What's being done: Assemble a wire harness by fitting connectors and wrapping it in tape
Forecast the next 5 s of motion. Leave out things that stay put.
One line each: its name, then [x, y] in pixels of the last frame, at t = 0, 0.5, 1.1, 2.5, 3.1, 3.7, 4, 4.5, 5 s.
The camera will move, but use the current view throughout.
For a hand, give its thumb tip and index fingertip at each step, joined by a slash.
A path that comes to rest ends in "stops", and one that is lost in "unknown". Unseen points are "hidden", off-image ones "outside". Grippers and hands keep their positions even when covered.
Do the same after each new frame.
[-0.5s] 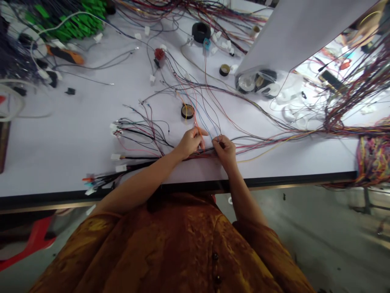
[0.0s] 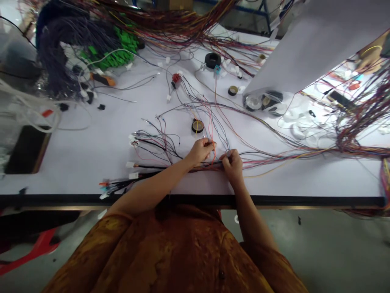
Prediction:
multicolored wire harness: [210, 165] [200, 166] [194, 168] [176, 166] [183, 166] [183, 165] [183, 165] [177, 162] [144, 144]
left hand: [215, 143]/[214, 144] [202, 125]/[202, 130] [134, 87]/[146, 96] [131, 143]/[130, 136] [124, 139]/[131, 137] [125, 140]/[132, 138] [127, 140]/[134, 138] [127, 138]/[136, 138] [128, 142]/[140, 137]
right hand: [226, 158]/[224, 158] [225, 158]/[226, 157] [224, 157]/[224, 156] [120, 156]/[125, 156] [142, 144]/[144, 148] [144, 145]/[146, 149] [141, 143]/[144, 148] [140, 144]/[145, 147] [143, 145]/[148, 150]

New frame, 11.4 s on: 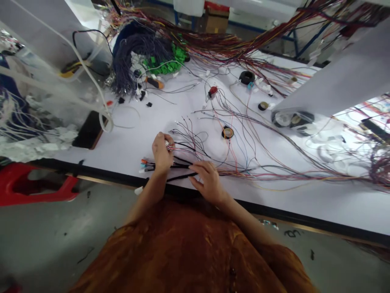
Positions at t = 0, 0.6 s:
multicolored wire harness: [216, 172] [207, 165]
right hand: [191, 175]/[189, 168] [209, 166]/[210, 168]

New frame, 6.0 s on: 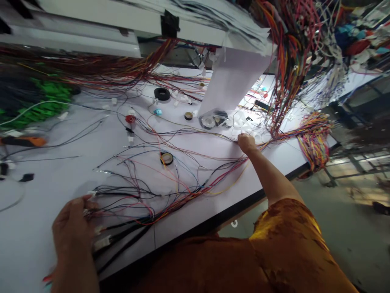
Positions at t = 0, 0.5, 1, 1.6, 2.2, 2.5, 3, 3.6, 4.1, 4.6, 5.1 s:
multicolored wire harness: [177, 202] [174, 203] [170, 207] [162, 215] [156, 220] [160, 216] [160, 214] [159, 213] [161, 213] [163, 212] [161, 214]
black connector with wire leads: [130, 130] [168, 134] [190, 105] [81, 199] [74, 210] [78, 211] [78, 216] [79, 219] [106, 211] stops
right hand: [240, 140]/[239, 140] [237, 166]/[231, 157] [186, 113]/[185, 118] [96, 185]/[96, 188] [89, 205]/[95, 208] [91, 212]/[97, 217] [134, 183]/[138, 185] [131, 196]/[131, 197] [142, 190]/[139, 182] [148, 178]/[148, 180] [144, 191]/[142, 188]

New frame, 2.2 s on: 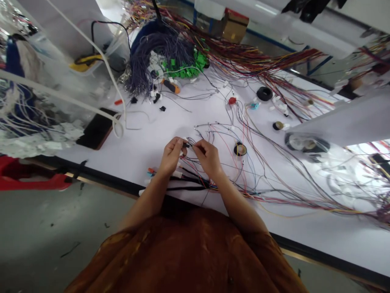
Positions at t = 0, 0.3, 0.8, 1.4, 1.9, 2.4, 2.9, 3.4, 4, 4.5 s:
black connector with wire leads: [185, 144] [185, 146] [182, 149] [184, 151] [191, 157] [191, 157] [193, 155] [189, 150] [187, 149] [187, 144]
left hand: [182, 139]/[187, 143] [182, 140]/[186, 144] [181, 146]/[182, 148] [184, 149]/[186, 151] [191, 155]/[195, 158] [189, 154]/[193, 157] [197, 146]/[196, 153] [193, 140]/[194, 138] [188, 139]/[187, 144] [185, 138]/[189, 142]
right hand: [194, 147]/[194, 151] [192, 152]/[190, 157] [211, 152]/[212, 155] [205, 159]/[204, 160] [213, 160]/[213, 153] [225, 154]/[221, 156] [219, 162]/[215, 159] [214, 166]/[210, 164] [226, 162]/[228, 164] [190, 142]/[189, 138]

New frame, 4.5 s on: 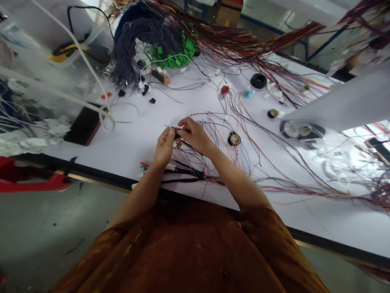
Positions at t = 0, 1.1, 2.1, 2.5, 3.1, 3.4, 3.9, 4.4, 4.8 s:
multicolored wire harness: [214, 178] [210, 175] [210, 176] [218, 179] [222, 181] [213, 180] [209, 179] stops
black connector with wire leads: [177, 134] [176, 137] [159, 135] [161, 139] [174, 124] [176, 123] [178, 122] [181, 122] [182, 124]
left hand: [174, 128]/[179, 133] [173, 128]/[179, 136] [169, 130]/[165, 124] [168, 130]/[159, 121] [186, 140]/[186, 143] [190, 139]/[188, 146] stops
right hand: [180, 132]/[179, 128] [188, 138]/[188, 143] [175, 142]/[179, 150] [173, 151]/[173, 147] [191, 148]/[190, 149] [190, 138]/[188, 137] [172, 127]/[177, 129] [176, 120]/[179, 124] [174, 119]/[177, 125]

